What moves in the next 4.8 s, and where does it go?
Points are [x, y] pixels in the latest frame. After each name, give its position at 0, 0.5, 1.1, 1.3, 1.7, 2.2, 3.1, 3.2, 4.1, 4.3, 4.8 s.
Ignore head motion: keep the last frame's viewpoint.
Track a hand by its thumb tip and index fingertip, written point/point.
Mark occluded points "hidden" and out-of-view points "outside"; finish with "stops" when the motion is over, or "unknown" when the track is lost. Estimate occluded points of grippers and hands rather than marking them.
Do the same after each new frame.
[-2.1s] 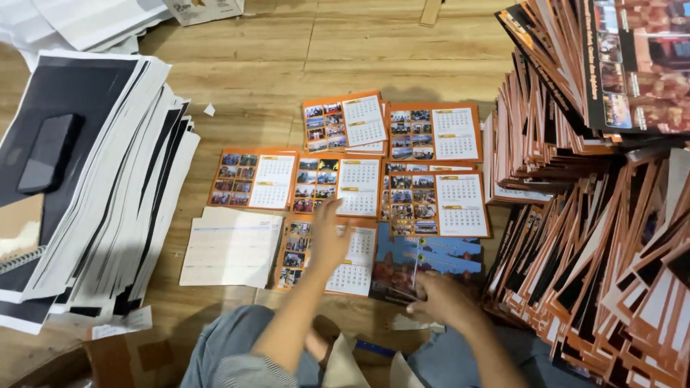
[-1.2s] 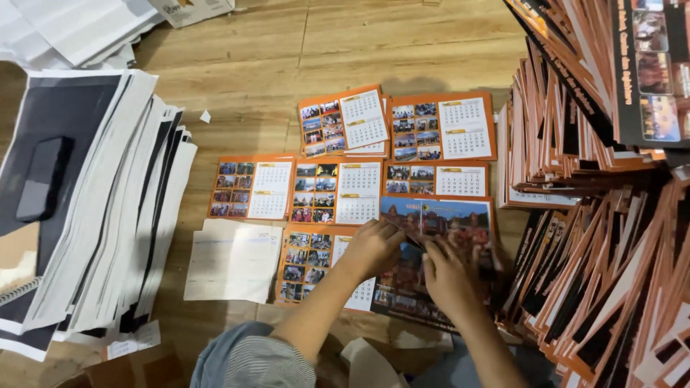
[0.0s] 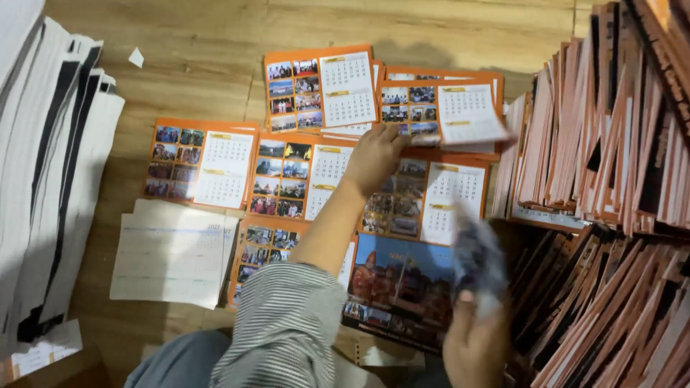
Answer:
bundle of calendar pages with blue cover: [478, 259] [398, 275] [320, 282] [306, 295] [311, 300] [387, 242] [476, 199] [480, 194] [359, 242] stops
orange calendar page: [275, 259] [275, 259] [282, 272] [279, 278] hidden hidden hidden hidden hidden hidden hidden
orange calendar page: [320, 91] [320, 91] [320, 91] [320, 91] [320, 91] [320, 91] [320, 91] [320, 91] [320, 91] [320, 91] [306, 73]
left hand: [391, 153]/[404, 146] [353, 285]/[355, 287] [247, 318]/[263, 310] [253, 327]/[265, 318] [251, 337]/[249, 339] [285, 227]/[284, 195] [279, 214]/[288, 210] [282, 220]/[292, 217] [301, 242]/[298, 248] [281, 155]/[283, 158] [270, 128]/[280, 116]
right hand: [469, 298]/[469, 303] [378, 311]/[388, 281] [318, 320]/[310, 303] [302, 333]/[298, 316] [292, 349]/[304, 306] [386, 283]/[398, 301] [453, 249]/[478, 246] [452, 247]/[465, 253] [351, 275]/[354, 256] [366, 275]/[345, 253] [355, 279]/[348, 254]

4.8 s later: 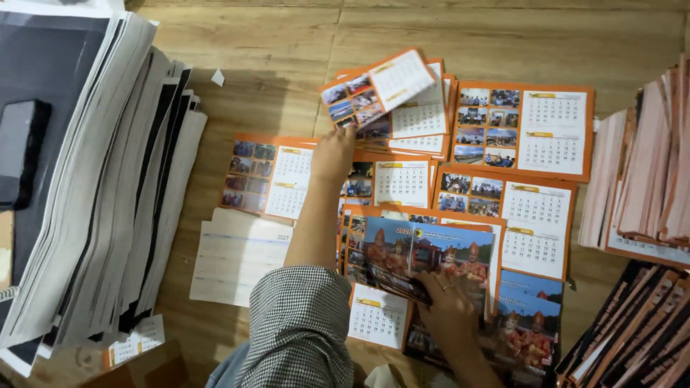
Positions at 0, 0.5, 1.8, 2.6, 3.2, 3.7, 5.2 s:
bundle of calendar pages with blue cover: [427, 262] [496, 233] [423, 235] [400, 304] [405, 315] [401, 313] [402, 365]
orange calendar page: [377, 91] [359, 186] hidden hidden hidden hidden hidden
orange calendar page: [270, 178] [270, 178] [268, 196] [348, 308] hidden hidden hidden
white planner sheet: [237, 264] [237, 264] [237, 264] [237, 264] [237, 264] [244, 273] [371, 344]
left hand: [340, 145]/[351, 133] [315, 238]/[325, 233] [293, 245]/[297, 248] [343, 356]/[357, 326] [272, 328]/[266, 292] [278, 315]/[274, 289] [297, 319]/[306, 315]
right hand: [422, 301]/[417, 275] [474, 279]/[481, 274] [435, 297]/[431, 281] [408, 331]/[389, 310] [390, 349]/[382, 326] [387, 344]/[385, 322] outside

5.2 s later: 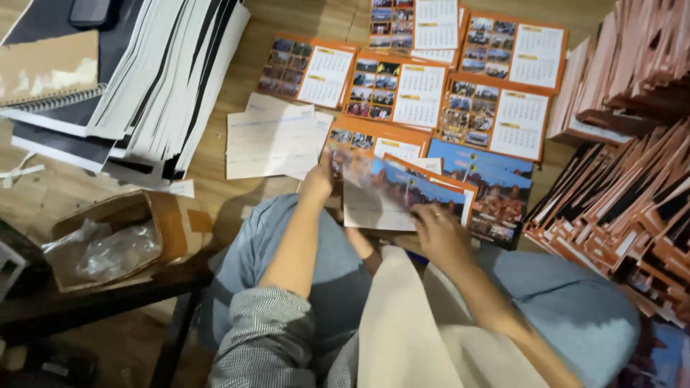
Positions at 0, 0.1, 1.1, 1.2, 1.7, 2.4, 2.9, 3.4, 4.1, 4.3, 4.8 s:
bundle of calendar pages with blue cover: [410, 194] [405, 204] [439, 191] [424, 193] [429, 194] [459, 215] outside outside outside outside hidden
left hand: [330, 151]/[329, 169] [330, 149]/[331, 172] [366, 190]/[362, 177] [375, 193]/[373, 164] [378, 189]/[364, 148] [381, 192]/[377, 161] [374, 180]/[372, 165] [376, 185]/[375, 176] [429, 207]/[444, 199] [428, 203]/[435, 202] [429, 146]/[432, 141]
right hand: [420, 226]/[416, 211] [411, 243]/[404, 222] [473, 203]/[504, 189] [465, 212]/[490, 192] [458, 216]/[481, 188] [504, 243]/[500, 229] outside outside [484, 242]/[475, 226] [461, 233]/[464, 189] [457, 235]/[458, 190]

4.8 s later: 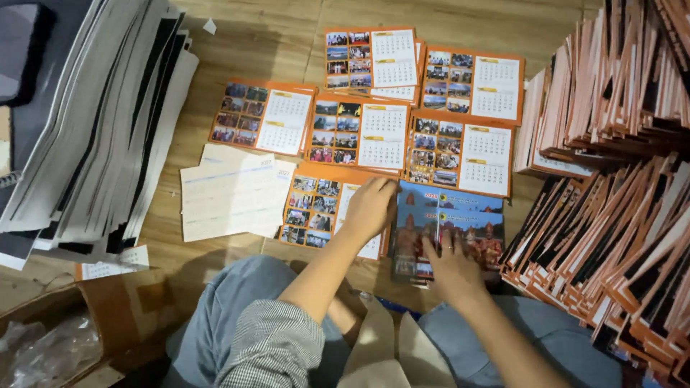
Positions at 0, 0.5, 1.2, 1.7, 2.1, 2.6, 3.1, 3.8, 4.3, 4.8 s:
bundle of calendar pages with blue cover: [447, 235] [448, 251] [501, 171] [455, 200] [460, 197] [498, 166] [423, 203] [372, 220] [418, 159] [501, 136]
orange calendar page: [460, 155] [461, 156] [455, 186] hidden hidden hidden hidden hidden hidden hidden
orange calendar page: [471, 84] [471, 84] [471, 84] [471, 84] [471, 87] [453, 47] hidden hidden hidden hidden
left hand: [393, 198]/[396, 192] [412, 182]/[431, 162] [425, 213]/[426, 204] [438, 123]/[445, 106] [436, 113]/[448, 97] [426, 91]/[429, 84] [376, 230]/[392, 214] [310, 246]/[316, 244] [340, 150]/[336, 128] [335, 157]/[347, 144]
right hand: [431, 290]/[427, 241] [434, 286]/[417, 261] [481, 208]/[471, 181] [437, 229]/[427, 214] [433, 228]/[426, 206] [478, 207]/[475, 207] [410, 241]/[397, 212] [376, 244]/[363, 229] [431, 193]/[438, 176] [486, 173]/[496, 172]

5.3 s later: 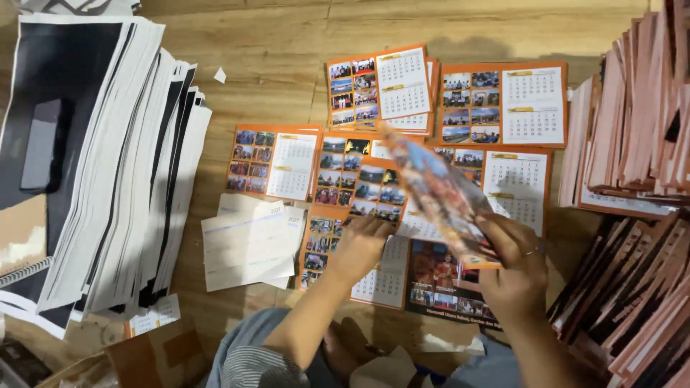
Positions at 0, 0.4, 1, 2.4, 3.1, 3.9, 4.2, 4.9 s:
bundle of calendar pages with blue cover: [442, 199] [489, 191] [450, 222] [449, 227] [461, 197] [419, 230] stops
orange calendar page: [399, 202] [362, 184] hidden hidden hidden hidden hidden hidden
orange calendar page: [378, 88] [378, 88] [378, 88] [383, 91] [312, 57] hidden hidden hidden
left hand: [381, 228]/[391, 228] [353, 220]/[346, 213] [405, 235]/[418, 233] [378, 130]/[369, 111] [299, 134]/[300, 125] [309, 198]/[294, 178] [301, 194]/[299, 189] [286, 185]/[291, 188]
right hand: [488, 239]/[490, 221] [503, 231]/[513, 237] [424, 253]/[435, 236] [454, 263]/[438, 236] [457, 239]/[451, 211] [423, 263]/[401, 240] stops

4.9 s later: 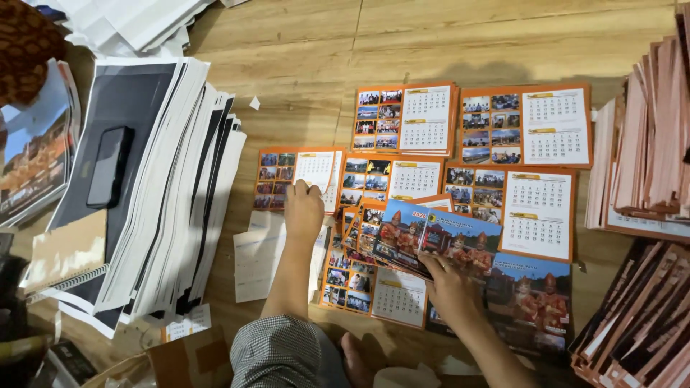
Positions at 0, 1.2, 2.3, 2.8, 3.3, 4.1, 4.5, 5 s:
bundle of calendar pages with blue cover: [437, 246] [440, 198] [424, 271] [426, 272] [484, 233] [411, 322] [407, 332] [416, 334]
orange calendar page: [295, 180] [357, 221] hidden hidden hidden hidden hidden hidden
white planner sheet: [261, 264] [261, 264] [261, 264] [268, 252] [365, 275] hidden hidden hidden
left hand: [310, 199]/[315, 202] [381, 271]/[384, 264] [338, 298]/[345, 304] [273, 295]/[270, 273] [356, 317]/[362, 307] [303, 300]/[335, 307] [332, 311]/[338, 296] [370, 329]/[344, 296]
right hand: [437, 279]/[420, 253] [467, 256]/[454, 229] [414, 309]/[408, 280] [413, 309]/[408, 282] [485, 306]/[503, 311] [433, 362]/[409, 337] [407, 382]/[405, 331] [436, 351]/[474, 314]

